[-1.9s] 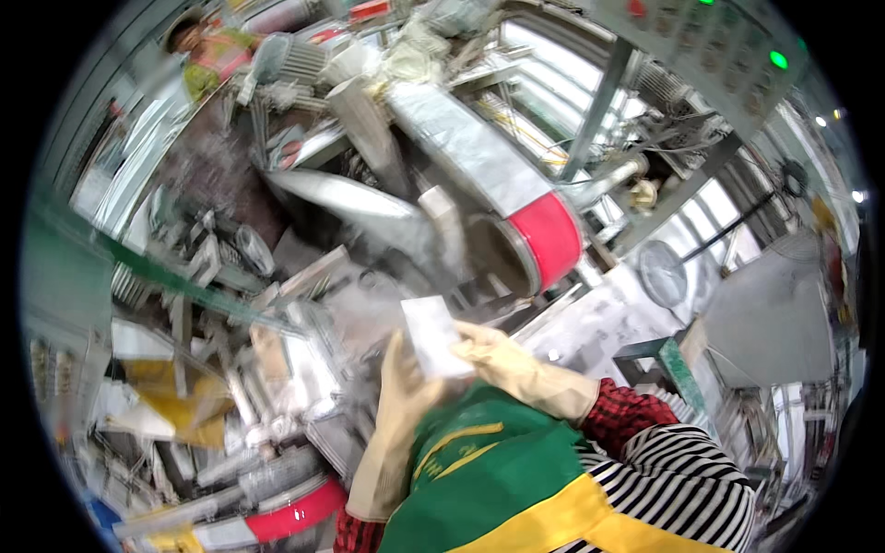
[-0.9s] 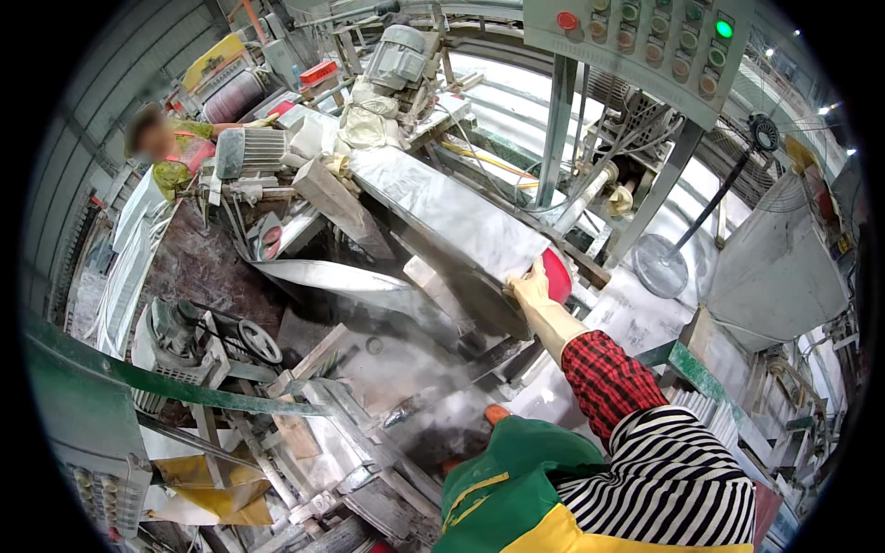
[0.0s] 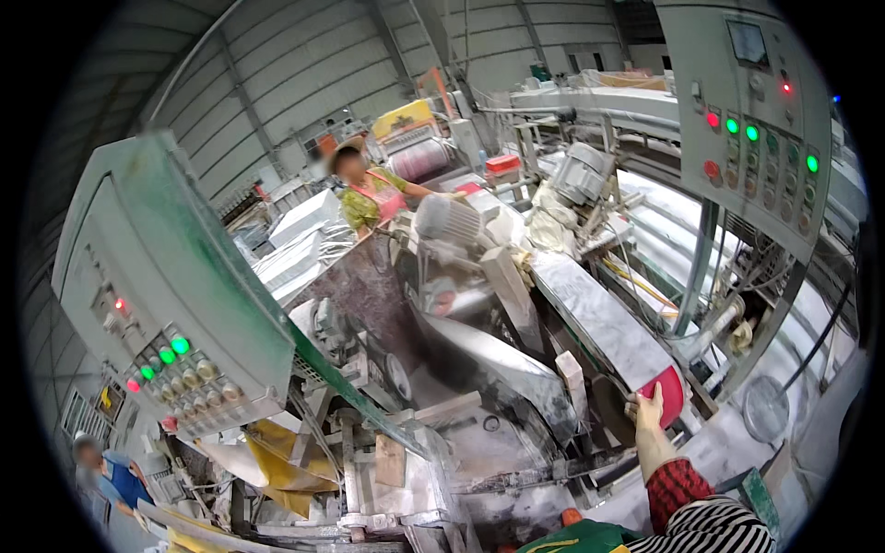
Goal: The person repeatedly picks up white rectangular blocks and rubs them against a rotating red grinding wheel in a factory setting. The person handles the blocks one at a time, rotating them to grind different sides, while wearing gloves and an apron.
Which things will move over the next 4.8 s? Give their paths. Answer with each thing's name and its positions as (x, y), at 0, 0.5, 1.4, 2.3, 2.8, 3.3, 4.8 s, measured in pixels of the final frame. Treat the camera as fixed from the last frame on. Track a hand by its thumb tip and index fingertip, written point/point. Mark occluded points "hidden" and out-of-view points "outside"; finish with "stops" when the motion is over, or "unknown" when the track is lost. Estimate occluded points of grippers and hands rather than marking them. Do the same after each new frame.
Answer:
white rectangular stone tile: (646, 368) (630, 348) stops
left hand: outside outside (602, 463)/(593, 430) (617, 465)/(619, 430) (618, 462)/(619, 428) (603, 460)/(601, 427) outside
right hand: (637, 395)/(656, 380) (623, 491)/(628, 490) (666, 499)/(667, 493) (634, 501)/(636, 494) (629, 488)/(632, 481) (613, 491)/(616, 484) (526, 512)/(518, 500)

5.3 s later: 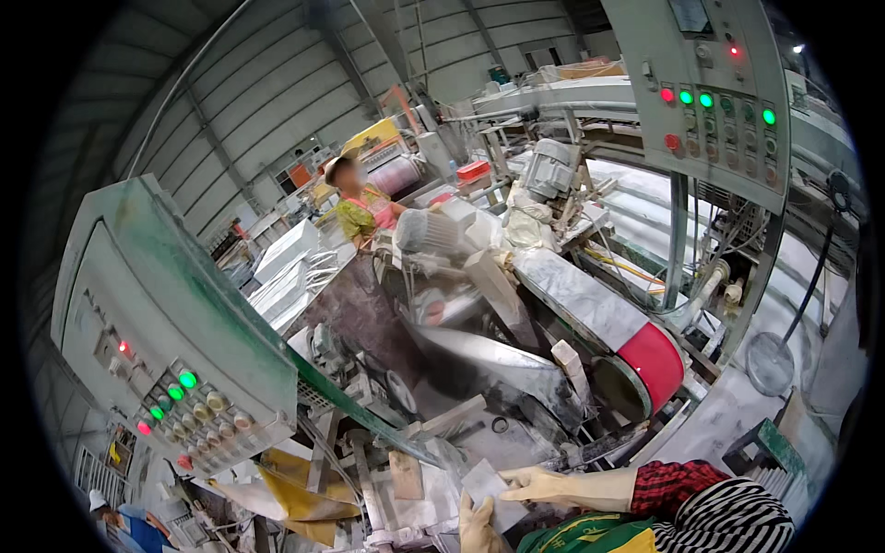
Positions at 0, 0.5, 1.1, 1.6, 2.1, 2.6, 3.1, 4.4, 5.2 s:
white rectangular stone tile: (492, 495) (500, 472) (493, 499) (600, 371) (637, 338) (636, 333) (625, 330) stops
white rectangular stone tile: hidden hidden hidden hidden hidden hidden hidden (528, 442) (560, 415)
left hand: (492, 499)/(479, 482) (498, 479)/(491, 463) (453, 482)/(463, 469) (428, 534)/(412, 524) outside outside outside (518, 477)/(525, 470) (511, 475)/(502, 457)
right hand: (499, 497)/(489, 481) (513, 468)/(513, 456) (515, 506)/(494, 490) (596, 394)/(609, 366) (626, 356)/(642, 339) (613, 367)/(613, 357) (592, 474)/(590, 462) (541, 435)/(540, 438) (572, 443)/(566, 426)

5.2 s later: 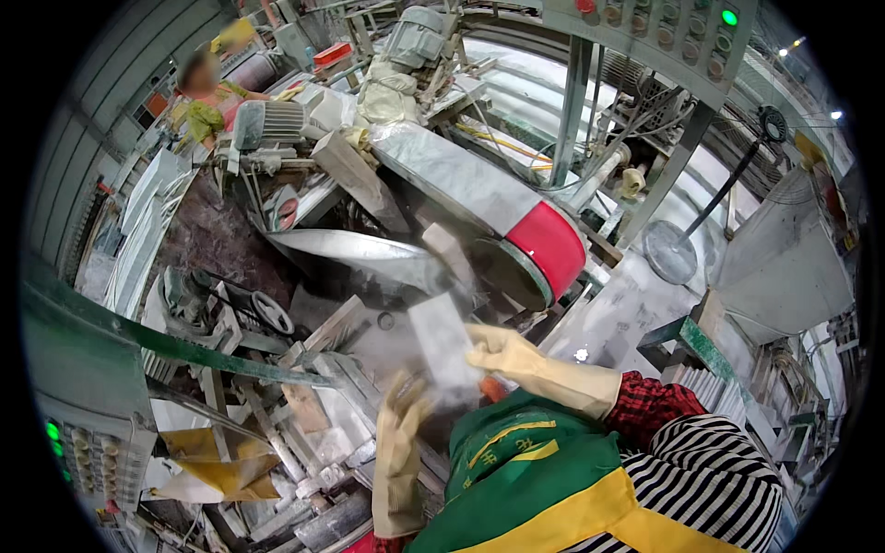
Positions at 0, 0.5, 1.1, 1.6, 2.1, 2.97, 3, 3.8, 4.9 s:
white rectangular stone tile: (445, 341) (537, 226) (536, 220) (518, 223) (521, 214) stops
white rectangular stone tile: hidden hidden hidden hidden hidden (412, 369) (418, 371) (429, 382) (435, 368)
left hand: (405, 402)/(391, 379) (324, 548)/(308, 547) (343, 550)/(330, 546) (329, 551)/outside (341, 531)/(327, 535) (423, 397)/(386, 371) (417, 394)/(386, 370) (423, 386)/(422, 369) (423, 361)/(408, 331)
right hand: (468, 356)/(457, 332) (530, 253)/(541, 235) (528, 246)/(544, 229) (523, 238)/(529, 227) (506, 357)/(493, 347) (417, 388)/(401, 361) (423, 384)/(406, 357) (451, 376)/(435, 341) (464, 365)/(446, 329)

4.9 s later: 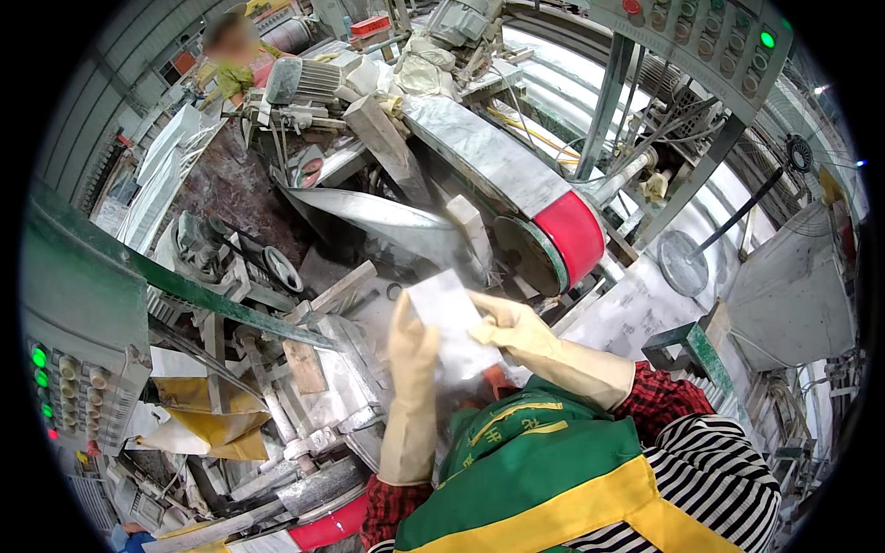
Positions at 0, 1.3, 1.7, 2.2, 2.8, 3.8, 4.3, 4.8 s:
white rectangular stone tile: (454, 325) (548, 218) (563, 200) (556, 198) (549, 197) stops
white rectangular stone tile: hidden hidden hidden hidden hidden (427, 359) (454, 344) (461, 355)
left hand: (436, 324)/(423, 294) (294, 482)/(280, 480) (310, 526)/(293, 535) (316, 524)/(297, 532) (359, 465)/(328, 460) (439, 387)/(406, 355) (452, 372)/(424, 328) (432, 330)/(408, 294)
right hand: (477, 333)/(461, 296) (551, 237)/(550, 220) (551, 227)/(571, 208) (547, 229)/(562, 216) (557, 327)/(557, 315) (431, 369)/(431, 370) (459, 317)/(460, 319) (484, 363)/(469, 340)

